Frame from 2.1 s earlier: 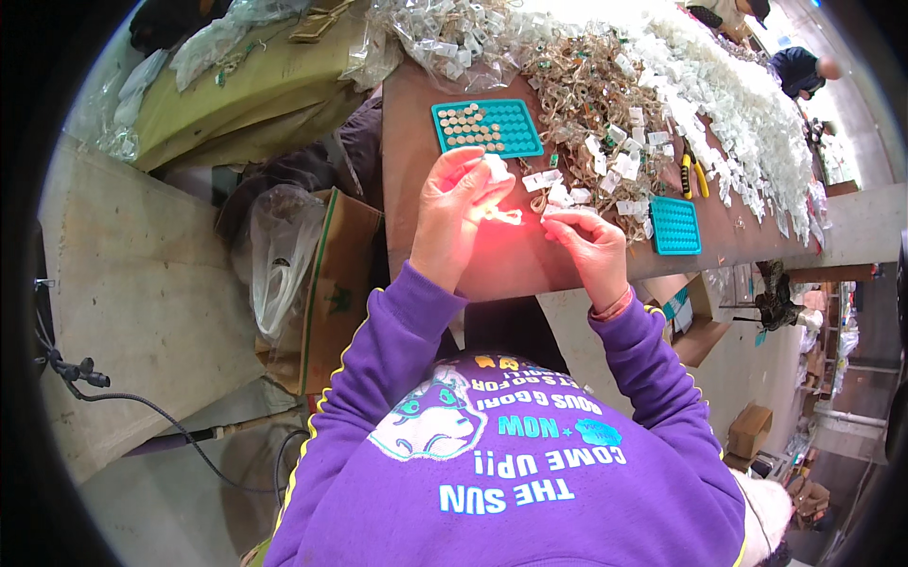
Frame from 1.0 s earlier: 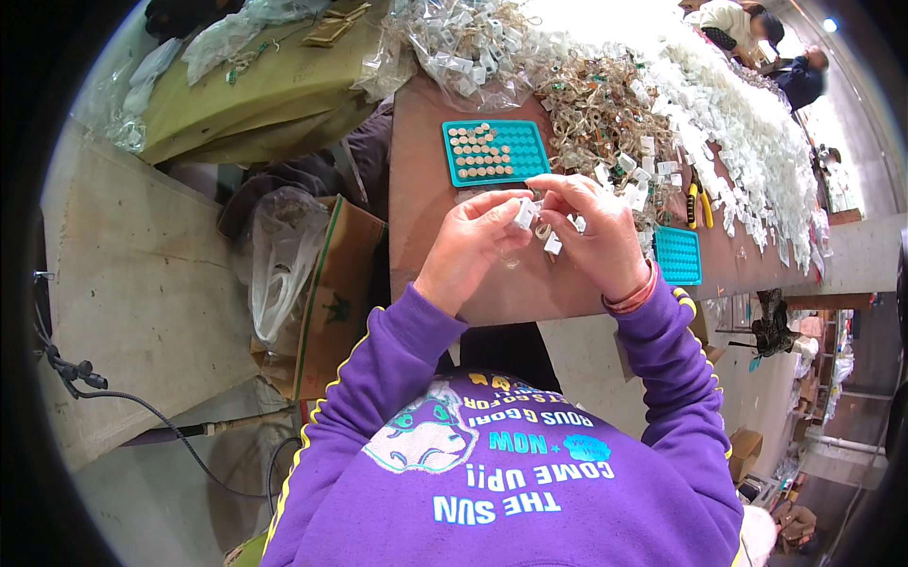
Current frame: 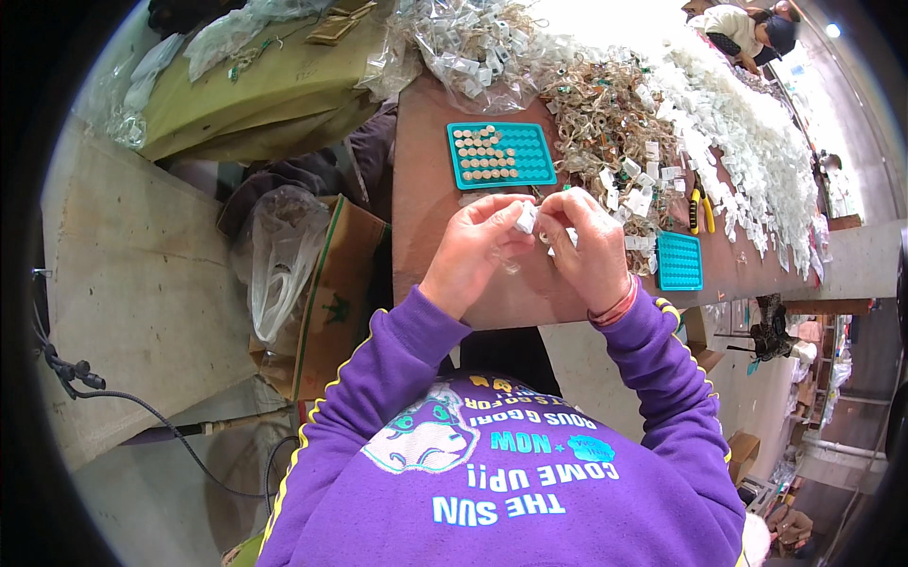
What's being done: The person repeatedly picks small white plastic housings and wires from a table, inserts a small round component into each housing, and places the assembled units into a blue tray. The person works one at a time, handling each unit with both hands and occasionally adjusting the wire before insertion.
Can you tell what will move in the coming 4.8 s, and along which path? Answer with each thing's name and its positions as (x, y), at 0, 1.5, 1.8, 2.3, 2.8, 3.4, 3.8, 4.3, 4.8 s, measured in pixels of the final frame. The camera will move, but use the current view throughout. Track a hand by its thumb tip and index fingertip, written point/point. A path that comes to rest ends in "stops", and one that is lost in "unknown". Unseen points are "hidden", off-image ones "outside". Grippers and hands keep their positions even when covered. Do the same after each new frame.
white hinged plastic housing: hidden hidden hidden (639, 139) (564, 196) (456, 232) (462, 268) (457, 270) (465, 271)
coiled LED wire with circuit board: hidden hidden hidden hidden (556, 260) (520, 263) (519, 262) (520, 301) (515, 307)
left hand: (511, 207)/(527, 200) (592, 118)/(600, 93) (617, 124)/(627, 117) (559, 153)/(563, 134) (522, 254)/(519, 230) (459, 228)/(479, 213) (510, 266)/(514, 253) (499, 262)/(505, 251) (508, 269)/(518, 262)
right hand: (544, 219)/(549, 212) (621, 278)/(616, 275) (617, 284)/(613, 282) (636, 158)/(649, 143) (573, 214)/(580, 195) (531, 267)/(531, 257) (518, 277)/(522, 260) (520, 281)/(530, 265) (539, 280)/(540, 262)

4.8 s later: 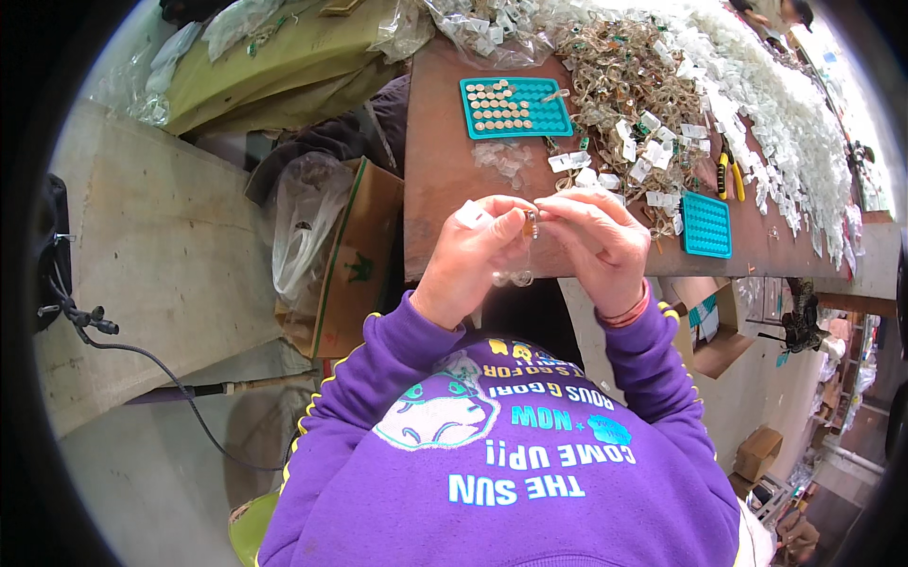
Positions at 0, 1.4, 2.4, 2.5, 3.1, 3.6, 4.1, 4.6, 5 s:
white hinged plastic housing: (472, 215) (482, 217) (516, 208) (525, 221) (513, 195) (512, 196) (513, 190) (487, 129) (495, 125)
coiled LED wire with circuit board: (525, 255) (537, 213) (542, 275) (537, 292) (530, 264) (522, 234) (514, 207) (506, 181) (506, 182)
left hand: (515, 213)/(528, 209) (530, 216)/(525, 211) (521, 237)/(508, 216) (523, 253)/(514, 230) (516, 220)/(504, 211) (515, 222)/(501, 211) (492, 190)/(504, 190) (471, 133)/(479, 131) (479, 132)/(487, 128)
right hand: (548, 226)/(547, 205) (544, 235)/(552, 217) (534, 242)/(531, 236) (538, 254)/(537, 246) (527, 237)/(521, 236) (528, 237)/(530, 231) (521, 225)/(524, 216) (535, 123)/(538, 119) (537, 103)/(535, 95)

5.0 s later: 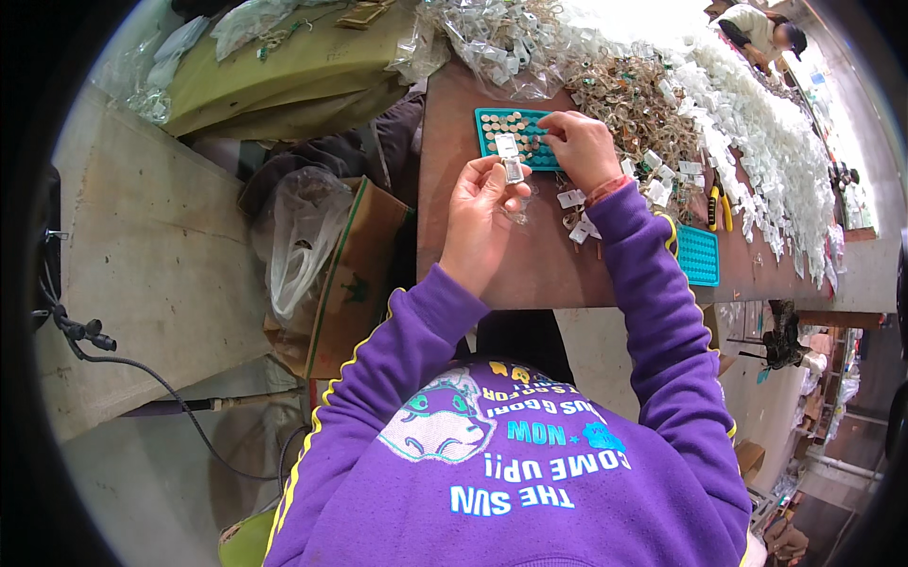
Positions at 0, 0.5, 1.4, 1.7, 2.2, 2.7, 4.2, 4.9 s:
white hinged plastic housing: (509, 157) (524, 163) (531, 164) (514, 159) (522, 164) (528, 168) (521, 186) (517, 171)
left hand: (494, 163)/(501, 159) (511, 172)/(514, 169) (510, 174)/(516, 172) (496, 166)/(503, 161) (507, 170)/(509, 167) (514, 175)/(517, 174) (505, 174)/(526, 168) (500, 170)/(510, 157)
right hand: (546, 135)/(544, 128) (546, 176)/(545, 166) (537, 193)/(530, 171) (555, 149)/(552, 128) (543, 162)/(544, 151) (537, 179)/(539, 170) (526, 200)/(526, 172) (552, 200)/(549, 178)

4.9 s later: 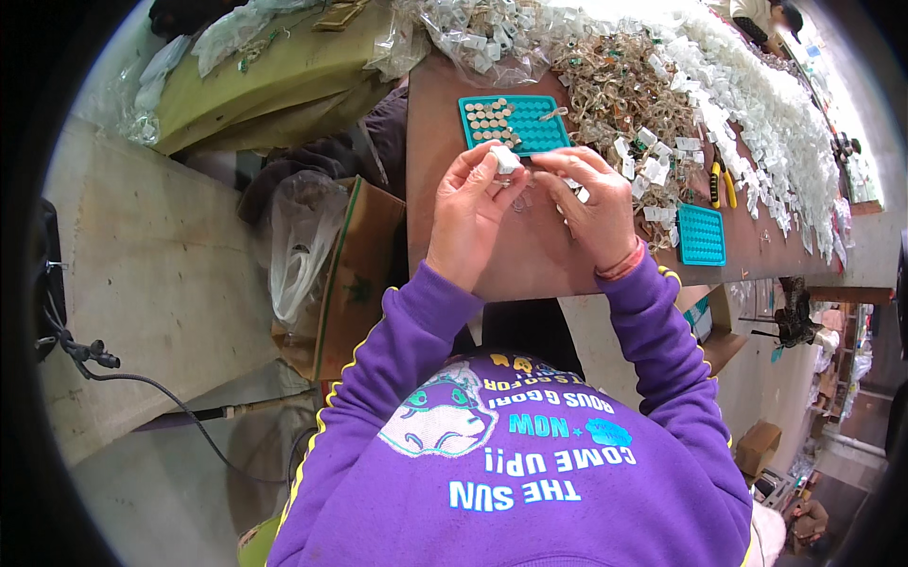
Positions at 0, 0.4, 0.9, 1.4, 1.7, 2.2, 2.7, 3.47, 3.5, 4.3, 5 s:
white hinged plastic housing: (504, 159) (506, 159) (515, 163) (534, 179) (535, 186) (536, 190) (534, 194) hidden hidden hidden hidden
left hand: (486, 159)/(496, 145) (491, 160)/(495, 143) (497, 165)/(504, 148) (514, 171)/(531, 164) (520, 175)/(535, 168) (523, 177)/(539, 174) (524, 182)/(540, 179) (587, 185)/(611, 158) (582, 142)/(603, 105) (567, 57)/(561, 53) (549, 250)/(546, 243)
right hand: (543, 186)/(537, 163) (535, 219)/(538, 216) (549, 201)/(542, 189) (551, 172)/(552, 169) (552, 183)/(554, 176) (553, 190)/(554, 183) (551, 192)/(554, 187) (609, 243)/(607, 239) (607, 248)/(605, 245) (600, 278)/(599, 274) (560, 233)/(562, 209)

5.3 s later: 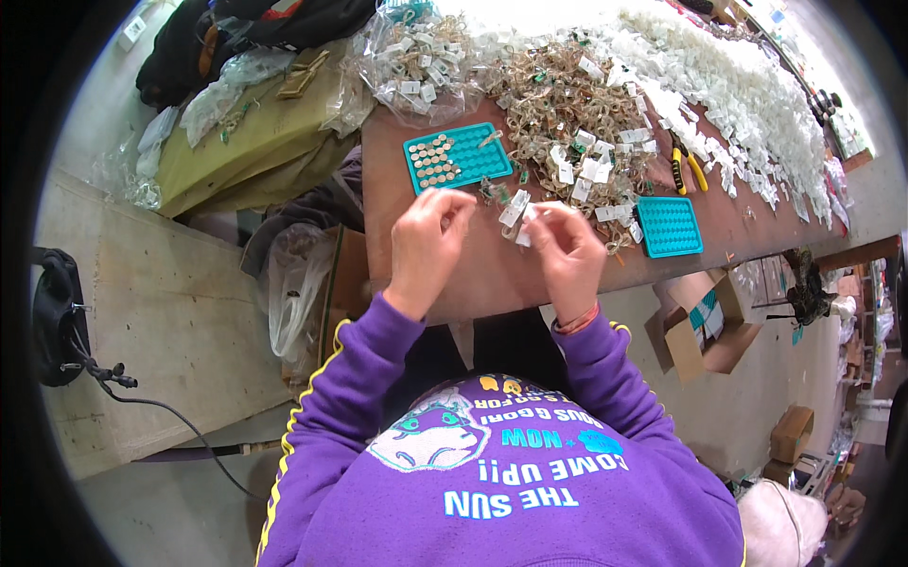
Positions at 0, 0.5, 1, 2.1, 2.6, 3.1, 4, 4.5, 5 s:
white hinged plastic housing: (514, 208) (519, 194) (489, 224) (436, 238) (445, 241) (454, 247) (459, 251) stops
coiled LED wire with circuit board: hidden hidden (543, 221) (508, 261) (508, 263) (500, 254) (501, 253) (512, 302) (510, 251)
left hand: (473, 213)/(471, 210) (510, 202)/(508, 192) (476, 209)/(480, 197) (466, 233)/(482, 216) (477, 239)/(492, 225) (492, 246)/(495, 240) (476, 239)/(491, 233) (482, 242)/(495, 241) (488, 247)/(490, 243)
right hand: (533, 224)/(536, 210) (582, 173)/(585, 169) (558, 193)/(552, 192) (523, 272)/(520, 243) (519, 250)/(509, 227) (516, 256)/(499, 236) (514, 268)/(512, 252) (509, 265)/(511, 246) (517, 262)/(518, 240)

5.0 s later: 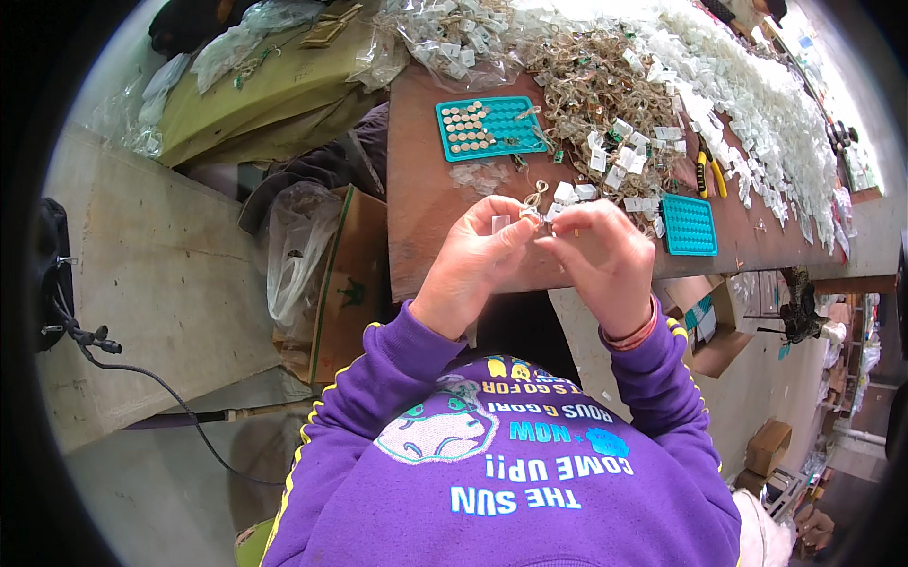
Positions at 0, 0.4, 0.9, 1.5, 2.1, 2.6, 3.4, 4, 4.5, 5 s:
white hinged plastic housing: (501, 224) (500, 243) (525, 254) (519, 216) (525, 225) (501, 208) (458, 161) (454, 144) (458, 142) (461, 140)
coiled LED wire with circuit board: (546, 228) (542, 258) (556, 256) (541, 294) (516, 314) (516, 286) (491, 206) (483, 186) stops
left hand: (526, 221)/(525, 218) (472, 192)/(510, 188) (524, 234)/(523, 234) (517, 238)/(507, 223) (526, 253)/(515, 237) (512, 235)/(496, 225) (446, 166)/(455, 165) (438, 150)/(447, 148) (442, 150)/(450, 147) (447, 149)/(455, 145)
right hand: (551, 241)/(557, 219) (549, 226)/(554, 217) (565, 211)/(563, 207) (539, 237)/(530, 238) (531, 233)/(523, 239) (519, 250)/(520, 245) (521, 210)/(521, 194) (511, 149)/(518, 147) (510, 142)/(511, 135) (498, 142)/(499, 136)

